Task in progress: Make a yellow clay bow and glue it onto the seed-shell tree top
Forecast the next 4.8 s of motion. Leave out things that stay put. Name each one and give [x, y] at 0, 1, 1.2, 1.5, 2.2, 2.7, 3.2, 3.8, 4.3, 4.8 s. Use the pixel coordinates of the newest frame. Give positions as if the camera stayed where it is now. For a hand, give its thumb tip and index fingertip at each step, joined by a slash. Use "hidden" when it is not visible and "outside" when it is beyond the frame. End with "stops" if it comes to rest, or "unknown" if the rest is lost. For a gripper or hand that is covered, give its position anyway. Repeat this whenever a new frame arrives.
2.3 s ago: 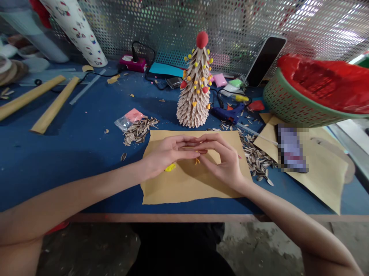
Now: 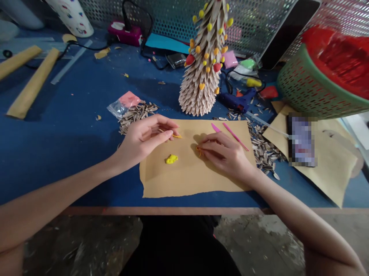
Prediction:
left hand: [174, 131]/[177, 129] [176, 134]/[179, 133] [176, 134]/[179, 133] [176, 134]/[179, 133] [175, 134]/[180, 133] [174, 135]/[179, 134] [178, 144]/[175, 151] [205, 158]/[203, 142] [204, 153]/[204, 146] [206, 155]/[208, 153]
right hand: [205, 150]/[197, 150] [209, 150]/[199, 146] [211, 157]/[202, 151] [212, 159]/[199, 152] [210, 156]/[202, 149] [214, 149]/[208, 144] [232, 132]/[229, 130] [221, 143]/[215, 142] [230, 138]/[222, 135] [242, 130]/[235, 128]

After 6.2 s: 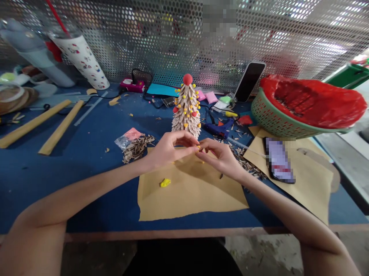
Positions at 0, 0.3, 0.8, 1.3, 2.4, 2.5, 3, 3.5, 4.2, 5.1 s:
small yellow clay bow: [198, 146] [197, 149] [198, 149] [198, 148] [187, 126] [182, 116] [183, 85] [187, 89] [184, 93] [183, 120]
left hand: [200, 149]/[198, 146] [199, 144]/[198, 147] [198, 147]/[196, 150] [202, 153]/[201, 149] [194, 130]/[188, 128] [189, 120]/[184, 119] [188, 90]/[185, 88] [191, 96]/[185, 86] [189, 102]/[182, 89] [186, 126]/[184, 119]
right hand: [196, 153]/[196, 154] [197, 153]/[197, 155] [196, 154]/[197, 157] [198, 153]/[197, 154] [229, 127]/[227, 127] [230, 125]/[227, 124] [220, 128]/[217, 128] [229, 125]/[225, 125] [232, 128]/[223, 119] [232, 130]/[217, 126]

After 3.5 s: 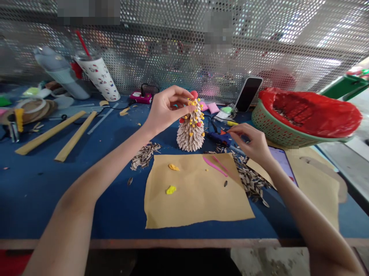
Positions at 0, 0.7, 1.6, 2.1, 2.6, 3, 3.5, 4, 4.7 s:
small yellow clay bow: [193, 103] [191, 107] [189, 130] [192, 134] [190, 129] [191, 118] [195, 100] [190, 98] [188, 97]
blue hot glue gun: [220, 139] [220, 139] [220, 139] [218, 137] [228, 125] [226, 120] [218, 116] [214, 115] [210, 114]
left hand: [197, 109]/[192, 100] [195, 114]/[189, 103] [192, 135]/[190, 129] [194, 138]/[194, 134] [193, 134]/[194, 129] [194, 123]/[191, 114] [200, 105]/[190, 97] [196, 102]/[186, 95] [191, 103]/[185, 97]
right hand: [231, 134]/[228, 134] [234, 137]/[225, 128] [234, 139]/[220, 134] [232, 139]/[219, 134] [231, 133]/[230, 124] [223, 131]/[223, 128] [215, 128]/[215, 125] [212, 128]/[212, 124] [209, 129]/[213, 127]

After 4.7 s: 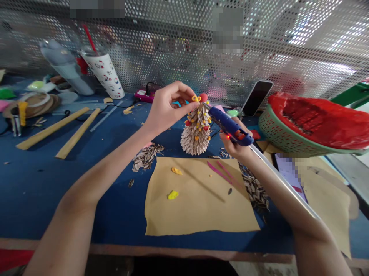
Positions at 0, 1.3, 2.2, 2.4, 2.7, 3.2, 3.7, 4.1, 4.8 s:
small yellow clay bow: [197, 100] [206, 118] [206, 120] [206, 120] [206, 122] [204, 123] [203, 124] [208, 125] [199, 110]
blue hot glue gun: [229, 125] [241, 126] [240, 126] [241, 126] [241, 126] [245, 127] [251, 128] stops
left hand: [200, 106]/[193, 100] [192, 125]/[206, 120] [194, 127]/[206, 122] [193, 126]/[205, 122] [194, 127]/[205, 125] [193, 132]/[204, 132] [196, 126]/[206, 121] [196, 131]/[209, 128] [195, 130]/[202, 127]
right hand: [217, 134]/[221, 132] [241, 135]/[230, 142] [237, 135]/[233, 142] [239, 135]/[232, 142] [238, 135]/[232, 143] [237, 135]/[237, 143] [242, 135]/[236, 144] [245, 132]/[236, 140] [242, 132]/[234, 139]

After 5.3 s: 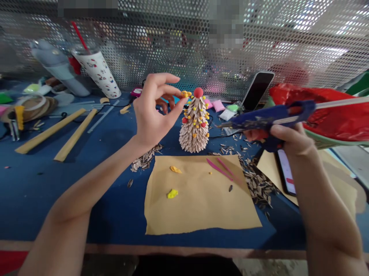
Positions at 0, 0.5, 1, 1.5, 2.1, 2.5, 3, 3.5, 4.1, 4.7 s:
small yellow clay bow: [186, 94] [188, 104] [193, 109] [196, 103] [199, 104] [199, 106] [198, 101] stops
blue hot glue gun: [271, 117] [283, 100] [229, 139] [223, 143] stops
left hand: [187, 99]/[178, 84] [191, 110]/[183, 98] [195, 115]/[189, 102] [199, 109]/[190, 96] [202, 110]/[193, 96] [203, 111]/[194, 98] [200, 103]/[189, 100] [187, 89]/[187, 89] [193, 93]/[200, 92] [196, 95]/[200, 96]
right hand: [269, 128]/[258, 136] [275, 105]/[264, 113] [239, 145]/[227, 136] [229, 134]/[224, 130] [206, 102]/[205, 104] [204, 105]/[204, 104] [203, 100]/[205, 101] [203, 96]/[204, 99] stops

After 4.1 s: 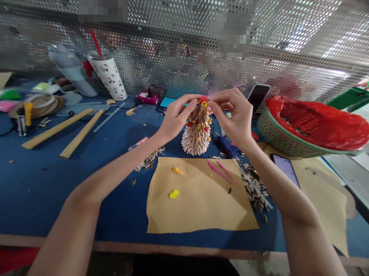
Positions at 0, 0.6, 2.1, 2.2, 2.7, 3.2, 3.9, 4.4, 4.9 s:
right hand: [209, 103]/[210, 106] [207, 103]/[209, 106] [211, 100]/[212, 103] [211, 100]/[213, 101] [202, 107]/[211, 96] [205, 103]/[210, 95] [216, 103]/[216, 101] [201, 104]/[208, 98] [202, 102]/[207, 98]

